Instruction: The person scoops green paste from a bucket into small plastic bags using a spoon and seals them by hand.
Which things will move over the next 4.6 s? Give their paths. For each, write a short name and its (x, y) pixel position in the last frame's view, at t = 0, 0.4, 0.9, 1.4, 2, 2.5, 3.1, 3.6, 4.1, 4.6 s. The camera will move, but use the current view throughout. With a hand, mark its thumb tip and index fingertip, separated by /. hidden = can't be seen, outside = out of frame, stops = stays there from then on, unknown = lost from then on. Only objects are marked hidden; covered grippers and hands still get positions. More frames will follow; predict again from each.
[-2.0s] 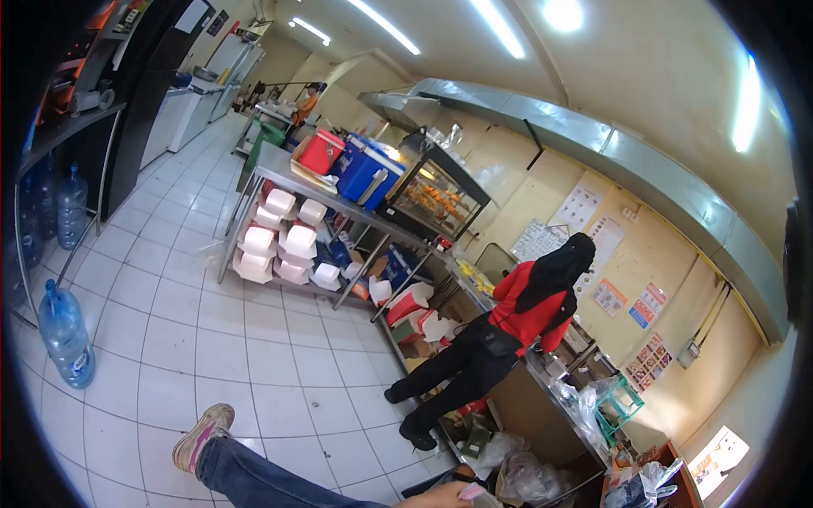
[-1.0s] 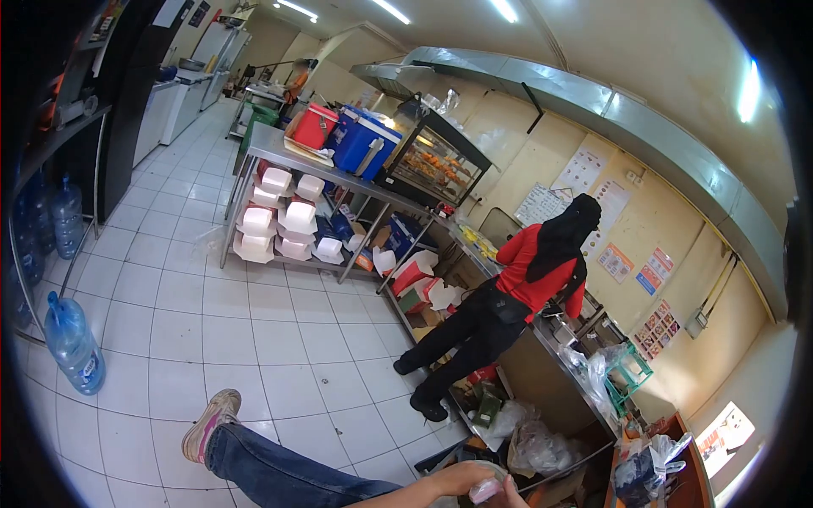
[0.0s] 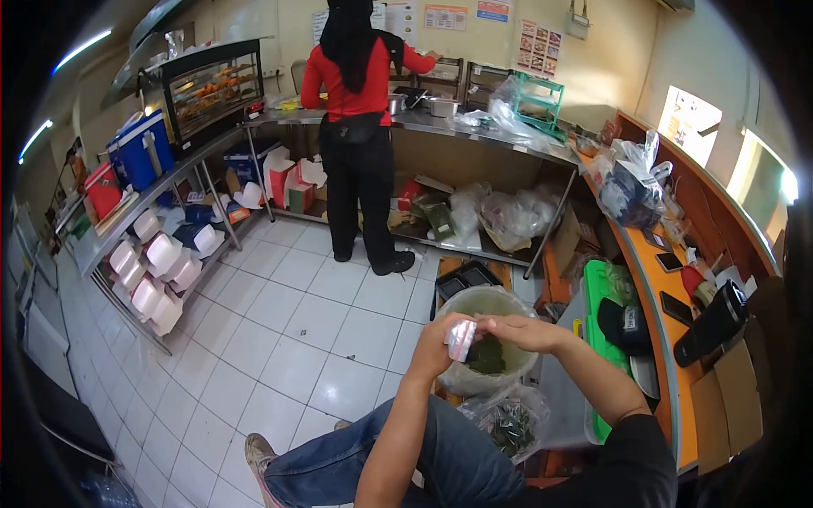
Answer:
black spoon: hidden hidden hidden (471, 335) (480, 350) (499, 349) (517, 346) (517, 341) (520, 339) (514, 326)
bundle of small pink-edged zip bags: (461, 339) (438, 327) (427, 321) (430, 319) (426, 320) (427, 319) (429, 320) (441, 327) (455, 336) (458, 338)
small clear zip bag: (478, 330) (458, 319) (451, 312) (452, 310) (448, 311) (447, 310) (450, 313) (460, 323) (473, 335) (475, 337)
left hand: (474, 337)/(473, 324) (467, 325)/(456, 311) (458, 317)/(446, 304) (459, 313)/(447, 303) (455, 314)/(444, 305) (456, 314)/(443, 305) (456, 321)/(446, 311) (468, 330)/(456, 318) (473, 343)/(469, 327) (477, 345)/(472, 328)
right hand: (490, 327)/(475, 332) (491, 327)/(488, 318) (462, 359)/(457, 354) (473, 332)/(473, 329) (476, 352)/(475, 353) (521, 335)/(518, 338) (548, 347)/(544, 350) (545, 346)/(539, 349) (551, 339)/(545, 344) (544, 319)/(541, 322)

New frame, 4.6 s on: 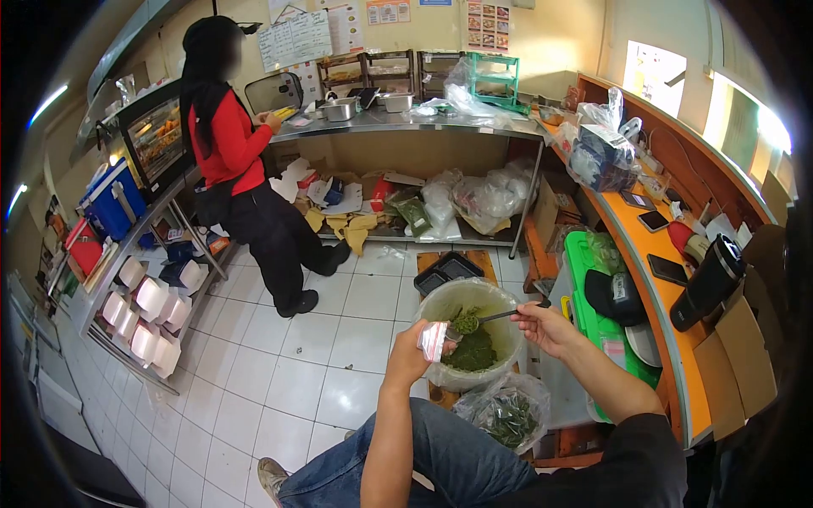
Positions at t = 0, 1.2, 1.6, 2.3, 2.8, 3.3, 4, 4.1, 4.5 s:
black spoon: (495, 316) (461, 327) (471, 314) (451, 347) stops
bundle of small pink-edged zip bags: (433, 340) (423, 332) (423, 333) (417, 329) (426, 334) (415, 328) (409, 330) (407, 330) (414, 330)
small clear zip bag: (451, 337) (441, 333) (442, 332) (436, 327) (447, 335) (451, 316) (451, 339) stops
left hand: (454, 345)/(446, 328) (453, 342)/(443, 323) (455, 340)/(439, 322) (449, 336)/(432, 328) (449, 340)/(439, 324) (451, 339)/(439, 323) (440, 326)/(434, 321) stops
right hand: (523, 306)/(520, 309) (477, 341)/(471, 333) (479, 321)/(479, 315) (549, 297)/(550, 296) (442, 344)/(453, 328) (470, 319)/(469, 314) (469, 324)/(470, 308) (467, 326)/(468, 307) (468, 322)/(475, 304)

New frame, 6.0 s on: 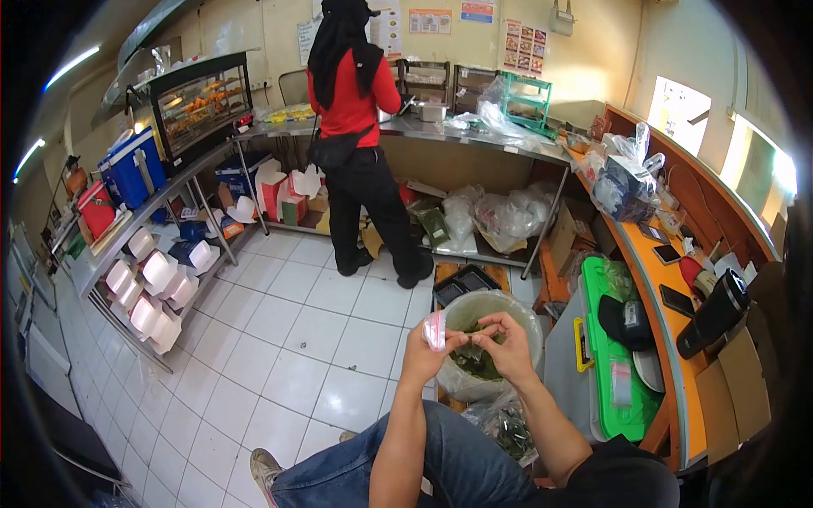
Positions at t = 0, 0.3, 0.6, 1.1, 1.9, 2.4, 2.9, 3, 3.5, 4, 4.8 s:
bundle of small pink-edged zip bags: (434, 331) (426, 327) (418, 322) (434, 328) hidden hidden hidden (420, 332) (425, 332) (426, 335) (432, 337)
small clear zip bag: (469, 349) (524, 341) (554, 392) hidden hidden hidden hidden hidden hidden hidden hidden
left hand: (464, 340)/(454, 325) (454, 332)/(445, 332) (431, 320)/(439, 328) (454, 326)/(456, 325) (464, 340)/(457, 338) unknown
right hand: (477, 337)/(482, 322) (538, 333)/(546, 318) (563, 382)/(570, 368) (555, 361)/(556, 357) (499, 321)/(497, 318) unknown

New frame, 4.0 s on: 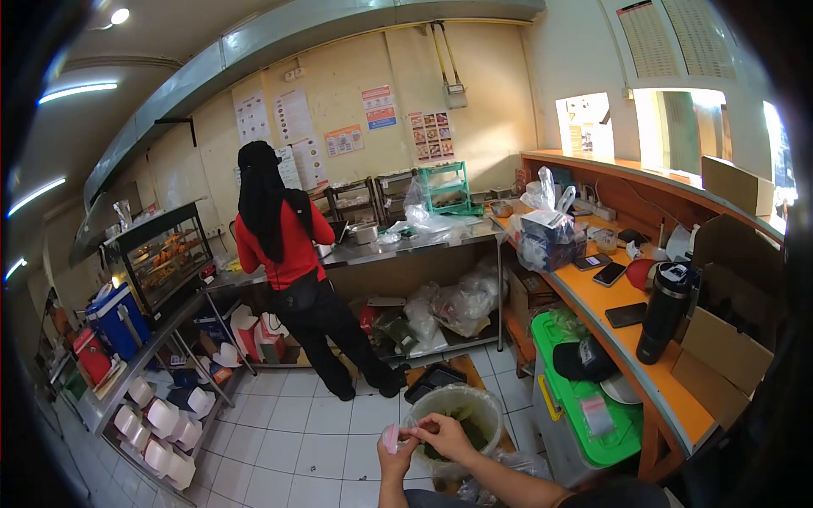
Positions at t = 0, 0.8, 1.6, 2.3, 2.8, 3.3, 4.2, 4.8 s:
bundle of small pink-edged zip bags: (390, 439) (395, 440) (405, 435) (406, 429) (419, 437) (412, 438) (371, 439) (372, 438)
small clear zip bag: (408, 438) (413, 438) (418, 436) (427, 429) hidden hidden (392, 434) (396, 433)
left hand: (419, 434)/(411, 433) (420, 436)/(415, 436) (413, 435)/(409, 428) (418, 431)/(406, 422) (421, 435)/(415, 430) (420, 437)/(410, 426) (391, 430)/(378, 433) (392, 428)/(388, 432)
right hand: (417, 429)/(420, 424) (422, 429)/(425, 431) (424, 438)/(420, 427) (434, 422)/(438, 424) (417, 415)/(409, 433) (417, 421)/(414, 438) (437, 448)/(435, 447) (409, 416)/(402, 406)

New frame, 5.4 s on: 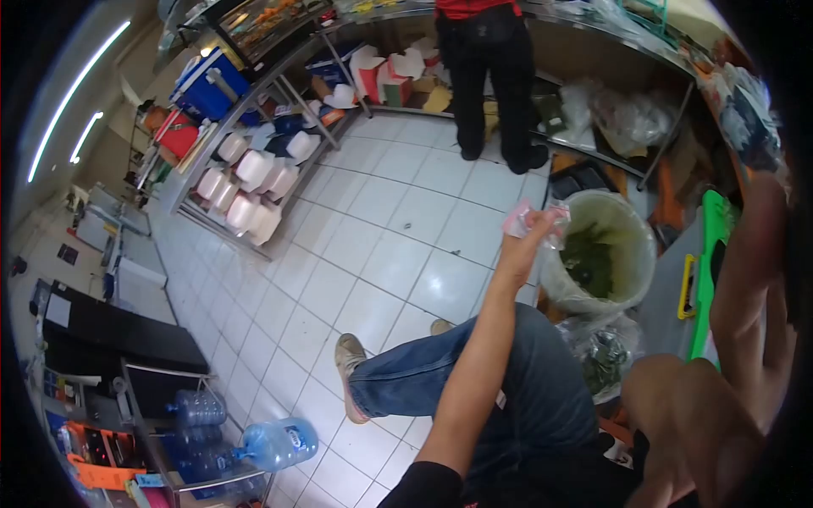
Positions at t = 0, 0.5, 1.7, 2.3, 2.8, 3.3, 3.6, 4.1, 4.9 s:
bundle of small pink-edged zip bags: (518, 221) (517, 219) (524, 223) (516, 219) (531, 227) (559, 248) (563, 248) (563, 250) (527, 224)
small clear zip bag: (554, 222) (554, 220) (568, 231) (582, 228) (579, 226) (584, 236) (578, 253) (581, 252) (556, 216)
left hand: (549, 219)/(547, 220) (551, 214)/(552, 214) (555, 229)/(556, 228) (551, 219)/(540, 214) (565, 240)/(550, 233) (586, 251)/(578, 216) (585, 255)/(581, 230) (591, 257)/(581, 238) (569, 228)/(557, 215)

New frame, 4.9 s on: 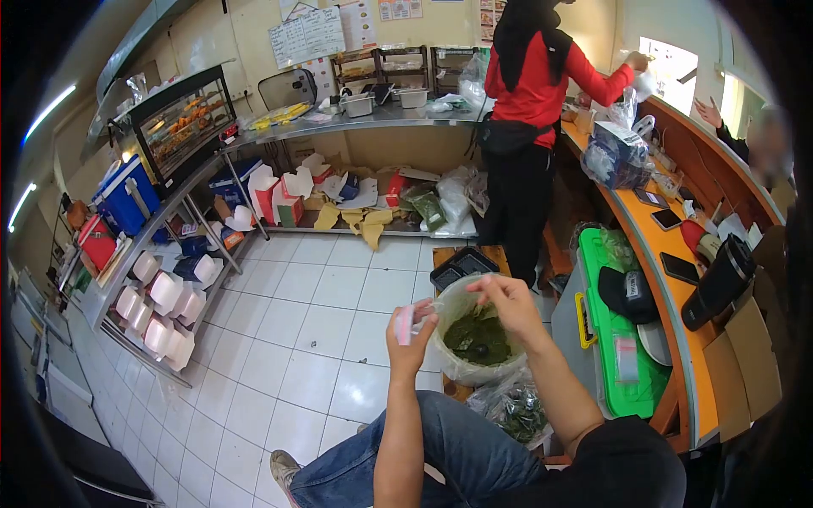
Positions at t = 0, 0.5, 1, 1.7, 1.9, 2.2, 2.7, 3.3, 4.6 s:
black spoon: (467, 347) (458, 349) (471, 332) (494, 336) (497, 352) (493, 344) (516, 320) (534, 335) (525, 323)
bundle of small pink-edged zip bags: (405, 325) (382, 327) (388, 322) (390, 321) (390, 321) (390, 322) (393, 319) (405, 323) (462, 316)
small clear zip bag: (428, 312) (411, 311) (415, 310) (418, 309) (417, 309) (418, 309) (418, 306) (430, 311) (478, 314)
left hand: (441, 319)/(430, 310) (412, 311)/(398, 305) (419, 307)/(408, 305) (419, 305)/(412, 301) (419, 307)/(413, 304) (420, 307)/(413, 303) (424, 307)/(413, 317) (437, 317)/(422, 323) (481, 318)/(466, 302)
right hand: (480, 287)/(469, 288) (471, 352)/(458, 342) (478, 329)/(474, 326) (502, 334)/(500, 334) (502, 351)/(500, 351) (492, 353)/(489, 354) (513, 321)/(508, 325) (562, 330)/(556, 333) (557, 326)/(550, 326)

